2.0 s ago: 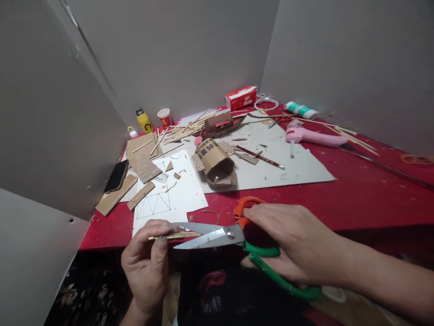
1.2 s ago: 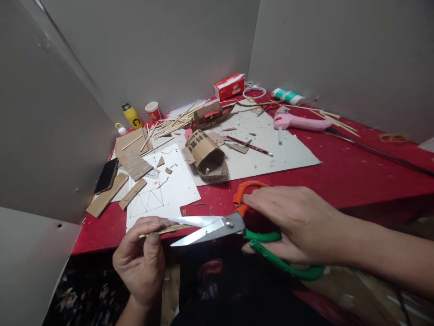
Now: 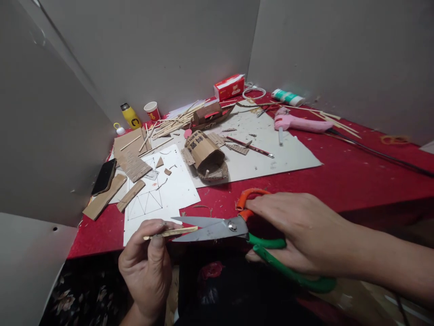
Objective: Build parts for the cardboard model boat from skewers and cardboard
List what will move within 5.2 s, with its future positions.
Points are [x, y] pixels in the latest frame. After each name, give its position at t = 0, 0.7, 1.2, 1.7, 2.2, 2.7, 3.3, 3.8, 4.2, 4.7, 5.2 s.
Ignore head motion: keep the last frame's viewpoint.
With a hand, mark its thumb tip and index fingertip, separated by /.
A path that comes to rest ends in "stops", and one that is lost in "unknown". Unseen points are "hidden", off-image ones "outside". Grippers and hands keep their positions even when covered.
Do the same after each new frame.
scissors with orange and green handles: [240, 227] [242, 230] [243, 232] [244, 231] [245, 231] [257, 230] [252, 230] [250, 228] [252, 230] stops
short wooden skewer piece: [171, 233] [173, 236] [172, 237] [173, 234] [171, 232] [170, 227] [176, 227] stops
left hand: [159, 233]/[161, 228] [162, 234]/[164, 233] [163, 233]/[165, 231] [163, 232]/[164, 230] [162, 228]/[162, 225] [157, 225]/[160, 224] [164, 223]/[166, 223] [166, 224]/[169, 223] [168, 223]/[170, 222] [168, 224]/[170, 223] [167, 225]/[169, 226]
right hand: [247, 247]/[244, 215] [250, 250]/[251, 221] [252, 246]/[255, 222] [256, 246]/[257, 221] [257, 247]/[259, 220] [267, 249]/[271, 224] [262, 243]/[265, 222] [260, 246]/[262, 221] [263, 250]/[264, 224] [261, 249]/[262, 225] [265, 245]/[267, 226]

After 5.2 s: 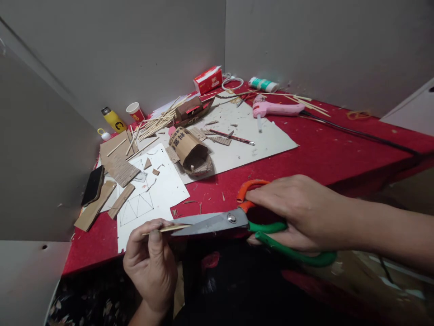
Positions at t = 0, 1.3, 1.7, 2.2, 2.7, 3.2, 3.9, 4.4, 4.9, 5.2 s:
short wooden skewer piece: [167, 230] [171, 234] [170, 233] [173, 236] [174, 236] stops
left hand: [155, 228]/[157, 228] [158, 234]/[159, 231] [157, 233]/[159, 230] [160, 236]/[162, 234] [162, 236]/[165, 236] [164, 238]/[166, 235] [167, 235]/[168, 235] [165, 234]/[165, 233] stops
right hand: [250, 233]/[252, 214] [249, 241]/[250, 215] [248, 239]/[250, 217] [247, 237]/[246, 212] [249, 240]/[245, 210] [253, 242]/[249, 215] [252, 236]/[253, 215] stops

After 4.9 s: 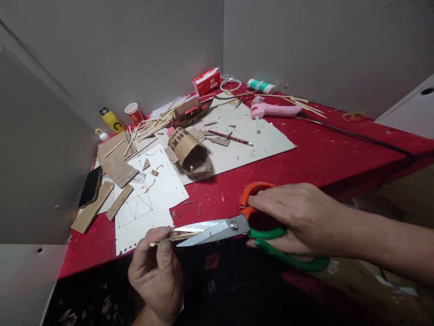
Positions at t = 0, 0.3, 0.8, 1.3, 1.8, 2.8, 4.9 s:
scissors with orange and green handles: [243, 225] [243, 227] [246, 229] [246, 228] [274, 156] [252, 132] [252, 132]
short wooden skewer piece: [175, 238] [176, 236] [175, 236] [173, 233] [170, 227] [182, 194] [213, 170]
left hand: [164, 236]/[165, 234] [164, 236]/[164, 232] [165, 235]/[163, 233] [167, 231]/[166, 230] [157, 223]/[155, 219] [180, 191]/[179, 177] [198, 207]/[205, 204]
right hand: [250, 234]/[250, 212] [251, 237]/[255, 218] [255, 238]/[258, 221] [257, 236]/[263, 225] [270, 174]/[287, 159] [228, 174]/[226, 173] [221, 150]/[223, 159]

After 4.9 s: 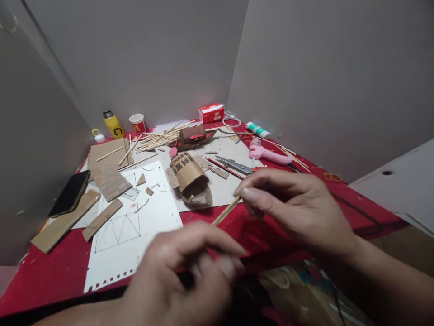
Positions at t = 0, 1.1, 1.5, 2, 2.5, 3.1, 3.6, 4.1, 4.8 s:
short wooden skewer piece: [227, 211] [186, 200] [188, 205] [188, 217] [219, 216] [191, 220] [192, 209] [192, 207] [192, 200]
left hand: [202, 248]/[207, 244] [191, 202]/[189, 207] [194, 202]/[191, 204] [191, 213]/[188, 210] [220, 227]/[211, 226] [202, 215]/[195, 225] [199, 207]/[193, 213] [199, 205]/[194, 213] [192, 208]/[191, 213]
right hand: [238, 192]/[239, 202] [209, 199]/[206, 202] [210, 207]/[202, 203] [211, 203]/[205, 202] [216, 211]/[211, 219] [220, 197]/[215, 201] [214, 201]/[206, 197] [204, 199]/[198, 196] [204, 207]/[197, 196]

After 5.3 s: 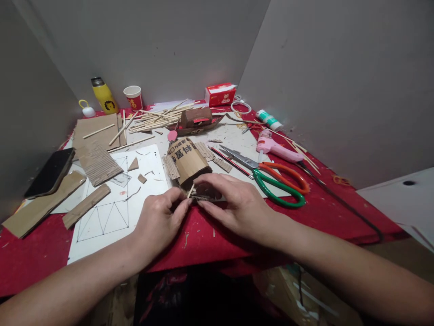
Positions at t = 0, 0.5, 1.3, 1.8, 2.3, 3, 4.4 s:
short wooden skewer piece: [190, 193] [189, 195] [192, 197] [192, 197] [184, 222] [239, 135] [227, 147]
brown and red model boat: [197, 122] [197, 122] [197, 122] [197, 122] [197, 122] [197, 122] [182, 106]
left hand: [188, 201]/[188, 208] [191, 201]/[190, 200] [192, 203]/[193, 197] [191, 204]/[197, 193] [190, 228]/[189, 221] [167, 134]/[164, 137] [159, 121]/[158, 119]
right hand: [202, 199]/[193, 187] [202, 201]/[185, 184] [203, 200]/[189, 190] [200, 200]/[187, 191] [219, 216]/[207, 205] [245, 112]/[232, 133] [225, 129]/[222, 151]

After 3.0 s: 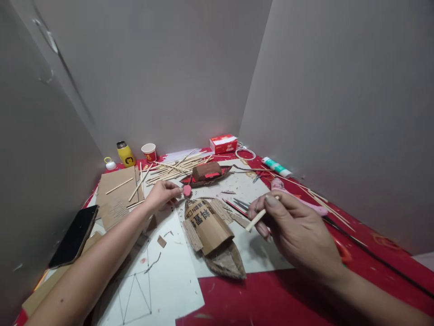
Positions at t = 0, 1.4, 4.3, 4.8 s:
short wooden skewer piece: [262, 215] [250, 216] hidden [298, 218]
brown and red model boat: [207, 175] [196, 162] [199, 165] [199, 165]
left hand: [185, 191]/[182, 193] [176, 176]/[176, 175] [112, 227]/[100, 233] [125, 216]/[108, 204]
right hand: [263, 195]/[254, 210] [245, 199]/[244, 217] unknown

